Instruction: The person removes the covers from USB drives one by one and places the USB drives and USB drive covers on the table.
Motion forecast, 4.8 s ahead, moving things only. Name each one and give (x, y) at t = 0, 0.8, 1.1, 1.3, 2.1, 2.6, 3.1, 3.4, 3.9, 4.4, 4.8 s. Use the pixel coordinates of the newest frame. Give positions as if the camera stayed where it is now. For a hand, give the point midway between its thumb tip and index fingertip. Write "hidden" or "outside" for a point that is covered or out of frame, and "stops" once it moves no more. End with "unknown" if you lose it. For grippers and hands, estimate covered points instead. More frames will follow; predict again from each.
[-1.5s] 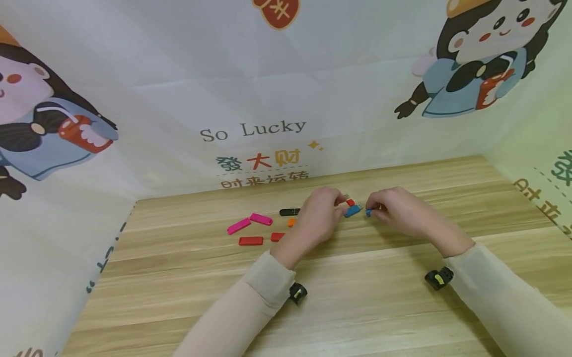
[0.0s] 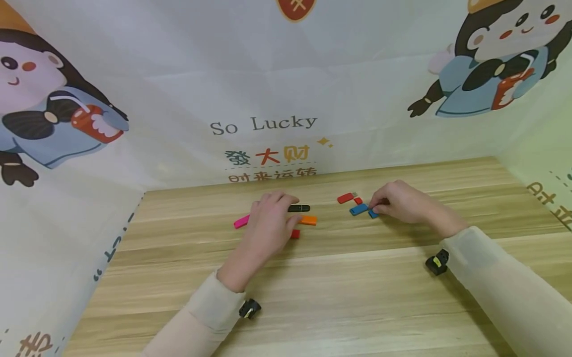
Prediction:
black USB drive: (296, 208) (296, 208) (296, 208) (296, 208) (296, 208) (300, 207) (300, 208) (299, 207) (299, 206) (303, 206) (308, 211)
right hand: (358, 209) (359, 205) (357, 203) (353, 204) (346, 216) (347, 226) (346, 231) (346, 232) (344, 228) (340, 222) (335, 219)

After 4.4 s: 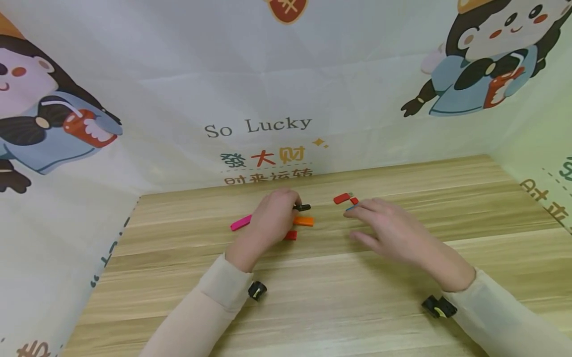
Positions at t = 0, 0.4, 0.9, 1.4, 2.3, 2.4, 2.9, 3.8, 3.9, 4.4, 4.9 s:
black USB drive: (299, 207) (304, 212) (314, 221) (317, 225) (317, 228) (317, 228) (318, 230) stops
black USB cover: (307, 207) (312, 211) (321, 220) (326, 223) (328, 226) (328, 227) (327, 229) stops
left hand: (291, 208) (295, 212) (304, 220) (308, 223) (311, 225) (311, 225) stops
right hand: (336, 222) (332, 219) (321, 218) (315, 220) (315, 227) (315, 227) (315, 229) stops

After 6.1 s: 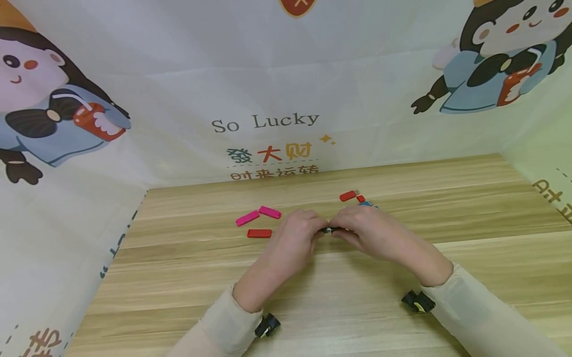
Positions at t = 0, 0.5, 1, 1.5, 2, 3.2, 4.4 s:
black USB drive: (323, 230) (322, 229) (322, 228) (322, 227) (328, 224) (351, 212) (378, 217)
black USB cover: (334, 229) (336, 228) (340, 224) (351, 217) (369, 215) (394, 218) (400, 221)
left hand: (317, 226) (317, 226) (313, 224) (313, 224) (320, 222) (341, 212) (363, 216)
right hand: (321, 230) (322, 228) (326, 225) (339, 220) (354, 215) (378, 219) (384, 221)

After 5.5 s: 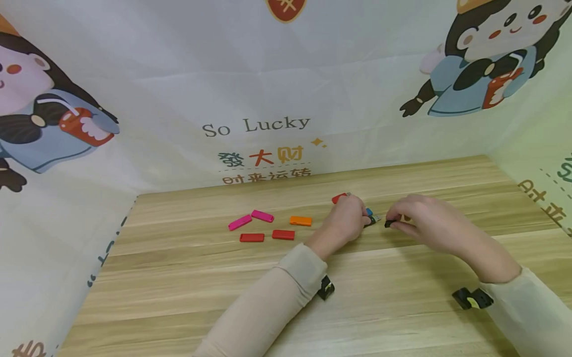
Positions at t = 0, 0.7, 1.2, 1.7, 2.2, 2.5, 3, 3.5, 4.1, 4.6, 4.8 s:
left hand: (356, 218) (351, 212) (338, 212) (320, 211) (294, 210) (288, 210) (285, 207) (283, 207) (286, 205) (290, 206) (292, 210)
right hand: (375, 222) (372, 223) (369, 222) (368, 223) (366, 221) (366, 221) (366, 221) (365, 219) (352, 215) (346, 220) (345, 224)

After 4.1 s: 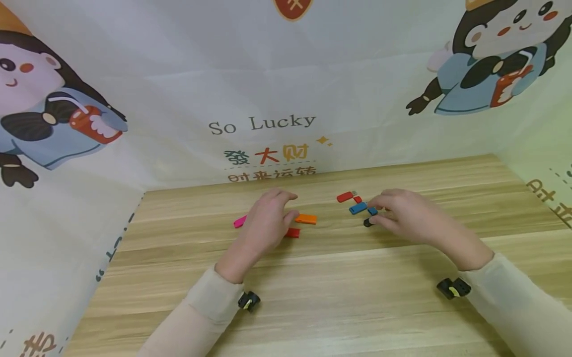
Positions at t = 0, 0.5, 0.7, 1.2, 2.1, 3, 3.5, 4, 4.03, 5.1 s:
orange USB drive: (303, 218) (303, 218) (303, 218) (307, 217) (305, 219) (308, 216) (313, 220) (316, 223) stops
orange USB cover: (313, 219) (313, 219) (313, 219) (313, 219) (313, 219) (316, 215) (321, 219) (325, 221) stops
left hand: (291, 203) (295, 205) (297, 208) (298, 216) (297, 218) (299, 215) (303, 217) (307, 220) stops
right hand: (357, 214) (351, 219) (350, 222) (348, 226) (344, 227) (334, 217) (323, 216) (316, 219) stops

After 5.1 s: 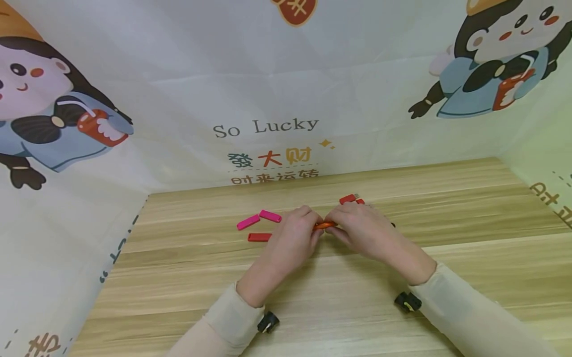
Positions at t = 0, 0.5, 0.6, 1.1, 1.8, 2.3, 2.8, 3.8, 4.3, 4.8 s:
orange USB drive: (320, 226) (321, 225) (321, 225) (323, 224) (323, 227) (324, 223) (323, 224) (322, 221) (322, 217) (319, 213)
orange USB cover: (331, 224) (331, 225) (331, 225) (332, 224) (332, 226) (332, 222) (332, 223) (337, 220) (345, 216) (354, 220)
left hand: (314, 224) (316, 223) (316, 223) (316, 223) (317, 224) (318, 221) (318, 221) (316, 219) (313, 216) (310, 212)
right hand: (317, 225) (318, 226) (318, 226) (316, 225) (318, 226) (316, 224) (317, 224) (322, 222) (331, 217) (341, 220)

